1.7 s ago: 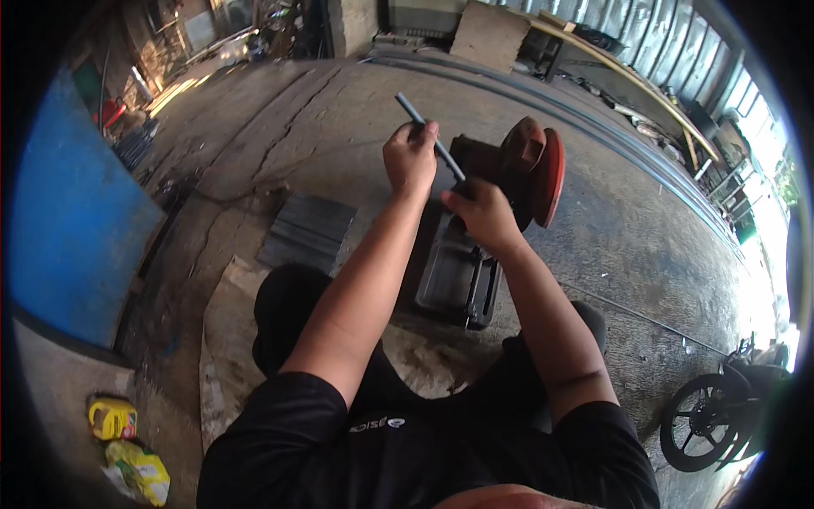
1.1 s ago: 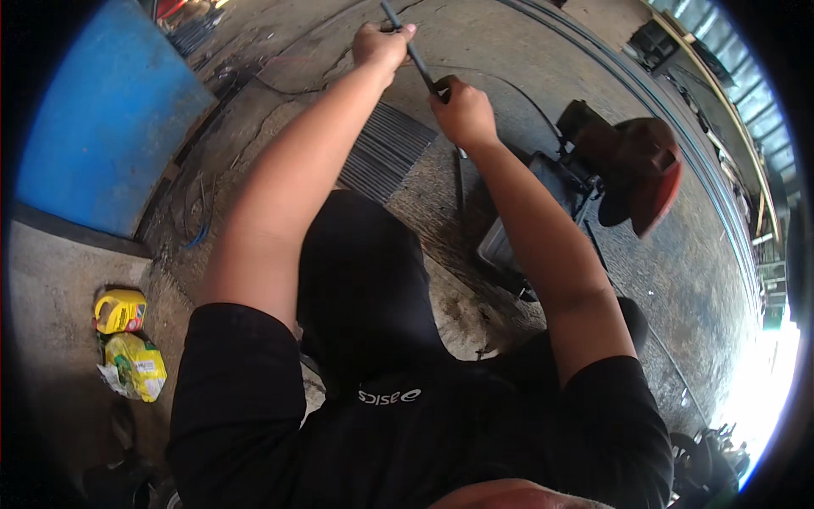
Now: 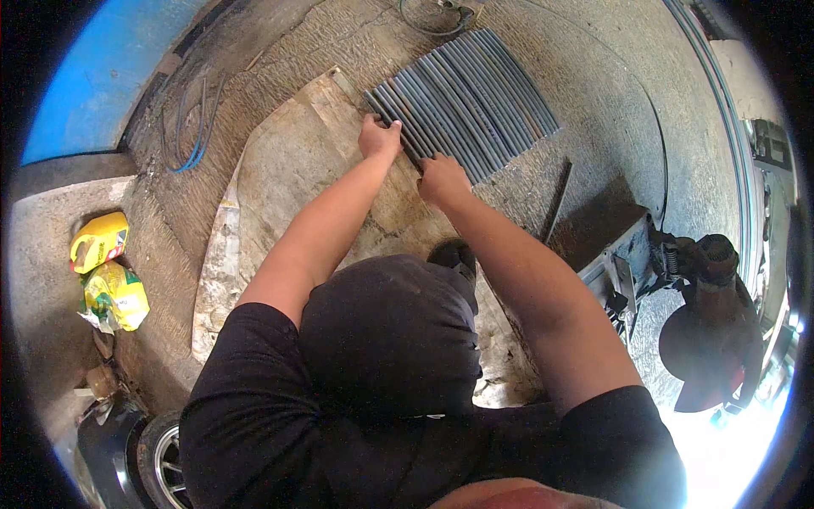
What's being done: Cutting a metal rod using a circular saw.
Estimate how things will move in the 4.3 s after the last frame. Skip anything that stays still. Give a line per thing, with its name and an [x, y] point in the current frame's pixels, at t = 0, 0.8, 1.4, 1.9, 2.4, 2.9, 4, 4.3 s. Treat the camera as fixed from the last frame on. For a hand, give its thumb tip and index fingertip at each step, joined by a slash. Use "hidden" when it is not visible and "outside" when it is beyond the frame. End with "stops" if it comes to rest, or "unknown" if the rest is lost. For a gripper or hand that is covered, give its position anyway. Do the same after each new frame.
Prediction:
short dark metal bar: [557, 204] [557, 204] [557, 204] [557, 204] [555, 201] [546, 198] [690, 246] [658, 267]
left hand: [399, 121]/[382, 120] [400, 123]/[389, 129] [400, 124]/[390, 129] [447, 138]/[438, 142] [553, 206]/[541, 202] [546, 211]/[534, 200] [708, 235]/[689, 227] [674, 248]/[653, 231]
right hand: [427, 185]/[427, 171] [454, 179]/[456, 170] [459, 185]/[459, 180] [460, 168]/[465, 159] [548, 217]/[551, 222] [548, 218]/[539, 223] [686, 290]/[691, 276] [655, 297]/[666, 288]

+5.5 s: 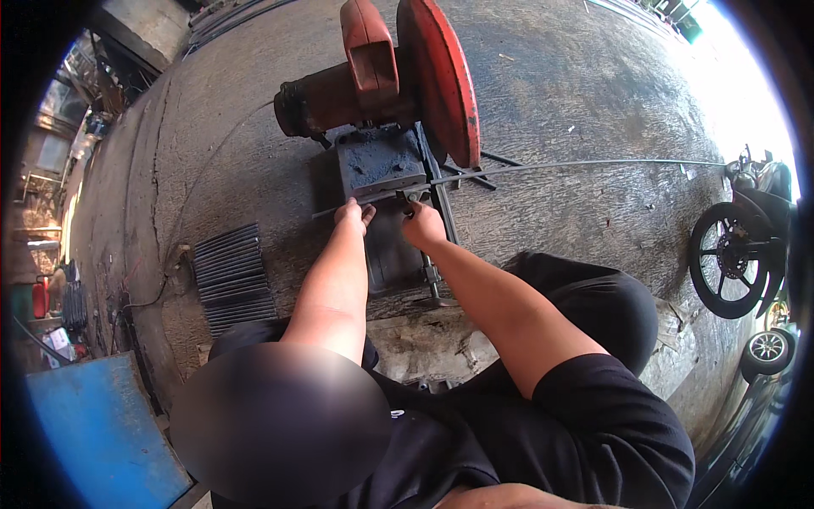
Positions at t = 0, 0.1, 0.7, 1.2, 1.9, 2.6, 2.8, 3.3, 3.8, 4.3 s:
left hand: [353, 195]/[358, 199] [350, 198]/[357, 201] [355, 200]/[361, 207] [377, 203]/[372, 212] [451, 203]/[452, 209] [446, 209]/[446, 215] [439, 210]/[441, 215] [427, 211]/[429, 217] [401, 217]/[402, 222] [379, 221]/[382, 225]
right hand: [408, 217]/[410, 209] [409, 216]/[410, 209] [427, 208]/[429, 207] [442, 194]/[444, 195] [465, 167]/[463, 179] [449, 165]/[448, 178] [455, 182]/[458, 186] [459, 183]/[461, 187] [478, 171]/[475, 174] [475, 170]/[475, 174]

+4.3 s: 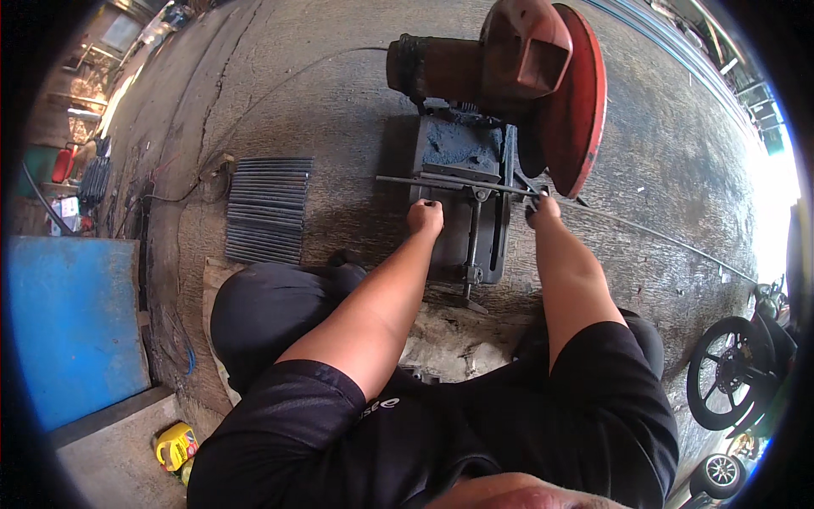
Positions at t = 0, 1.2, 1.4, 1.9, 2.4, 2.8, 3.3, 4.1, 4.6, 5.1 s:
short dark metal bar: [444, 185] [460, 183] [459, 181] [459, 182] [458, 181] stops
long thin steel rod: [608, 215] [607, 214] [607, 213] [605, 213] [606, 213] [609, 216] [610, 215] [613, 214] [638, 224] [638, 224]
red circular chop saw: [505, 80] [505, 80] [505, 80] [505, 80] [505, 80] [505, 80] [505, 80] [505, 80] [505, 80] [503, 102]
left hand: [434, 203]/[435, 207] [401, 177]/[403, 184] [399, 175]/[402, 182] [401, 175]/[405, 182] [395, 174]/[397, 176] [392, 172]/[392, 174] [389, 171]/[392, 172] stops
right hand: [541, 190]/[540, 195] [516, 185]/[519, 192] [517, 184]/[517, 190] [516, 184]/[513, 189] [513, 184]/[511, 191] [511, 184]/[512, 192] [508, 183]/[513, 193] [505, 181]/[511, 193] [573, 134]/[566, 142] [568, 106]/[603, 70]

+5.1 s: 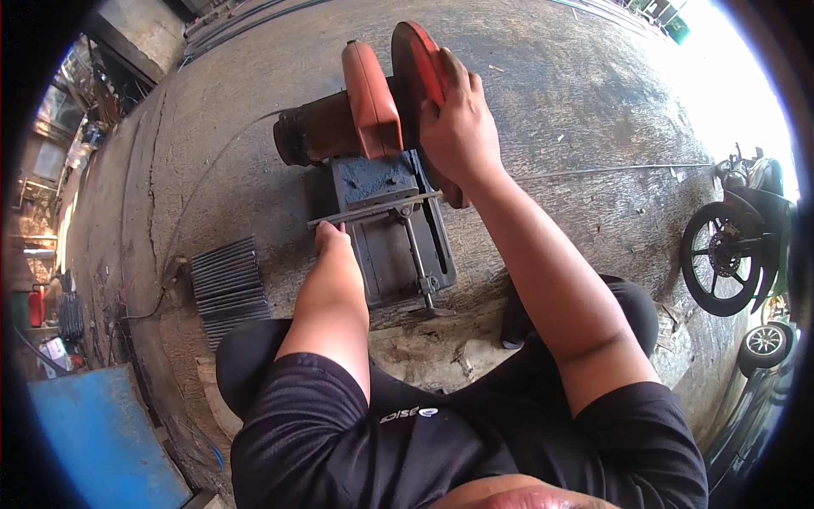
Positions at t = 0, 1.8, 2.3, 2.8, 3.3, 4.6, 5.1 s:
short dark metal bar: [378, 207] hidden hidden [315, 223] [314, 224] hidden hidden
long thin steel rod: [557, 173] [525, 179] [524, 182] [525, 182] stops
red circular chop saw: [382, 125] [392, 198] stops
right hand: [431, 103]/[451, 54] [451, 269]/[467, 249] stops

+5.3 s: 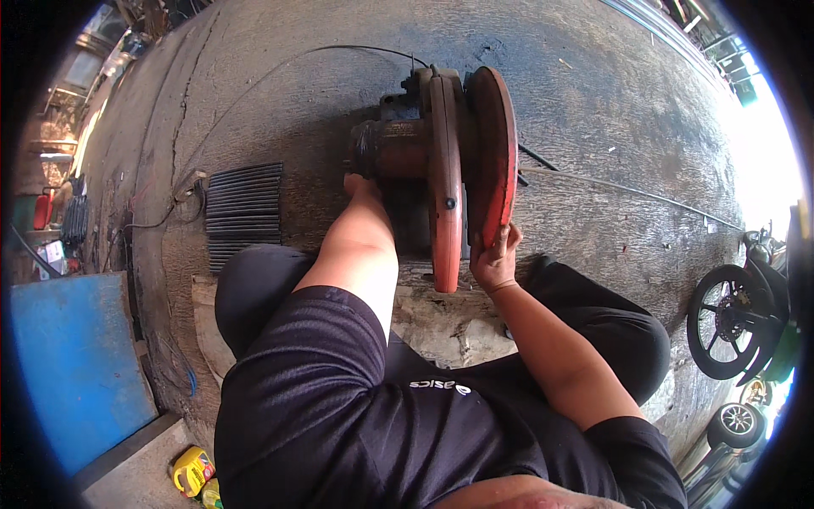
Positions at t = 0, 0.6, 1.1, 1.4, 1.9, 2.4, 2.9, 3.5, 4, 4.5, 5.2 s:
short dark metal bar: hidden hidden [349, 202] [350, 201] [352, 200] [334, 212] [329, 199] [339, 176] stops
long thin steel rod: [580, 177] [596, 191] stops
metal vise screw handle: hidden hidden [448, 282] [448, 282] [448, 282] hidden hidden [421, 273] [441, 291] [440, 278] [444, 268]
left hand: [357, 172]/[360, 167] [353, 172]/[355, 173] [315, 207]/[317, 203] [310, 210]/[314, 206] [305, 214]/[309, 209] [301, 216]/[305, 212] [308, 181]/[310, 183] [378, 211]/[383, 217] [437, 252]/[452, 256] [413, 242]/[425, 241] [419, 239]/[427, 241]
right hand: [483, 238]/[509, 225] [482, 237]/[508, 226] [477, 229]/[507, 214] [478, 231]/[509, 209] [465, 181]/[475, 167] [369, 222]/[366, 204] [352, 220]/[356, 218] [416, 274]/[417, 269] [434, 273]/[427, 262] [448, 270]/[464, 258] [470, 265]/[473, 260]

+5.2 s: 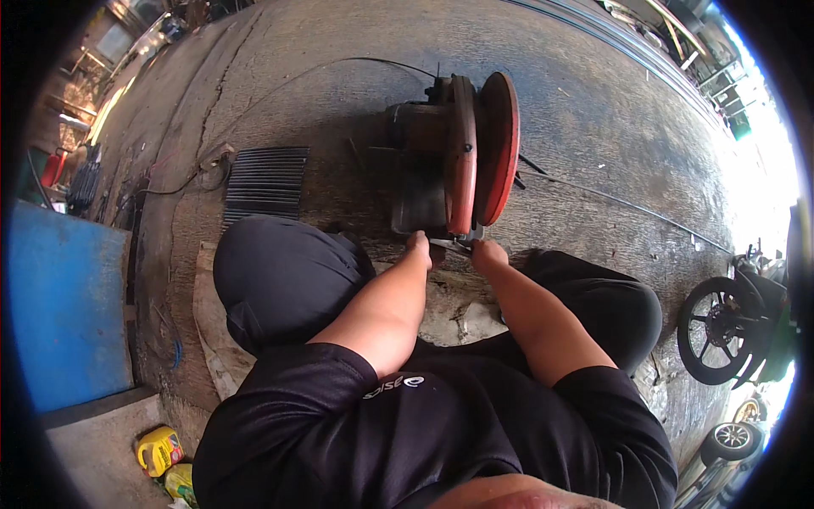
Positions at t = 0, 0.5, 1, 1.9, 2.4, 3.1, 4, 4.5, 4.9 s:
metal vise screw handle: [449, 247] [444, 253] [443, 254] [450, 266] [450, 262] [448, 265] [451, 245] [448, 253] hidden
left hand: [425, 232]/[431, 236] [431, 226]/[445, 243] [440, 242]/[448, 251] [437, 252]/[442, 251] [443, 247]/[448, 253] [435, 248]/[440, 255] [444, 242]/[436, 252] [441, 156]/[441, 168] [482, 144]/[466, 162]
right hand: [472, 253]/[474, 251] [428, 245]/[444, 247] [437, 238]/[448, 244] [450, 258]/[451, 257] [441, 249]/[441, 248] [443, 256]/[441, 254] [443, 250]/[459, 253] [481, 215]/[477, 207] [495, 185]/[497, 180]

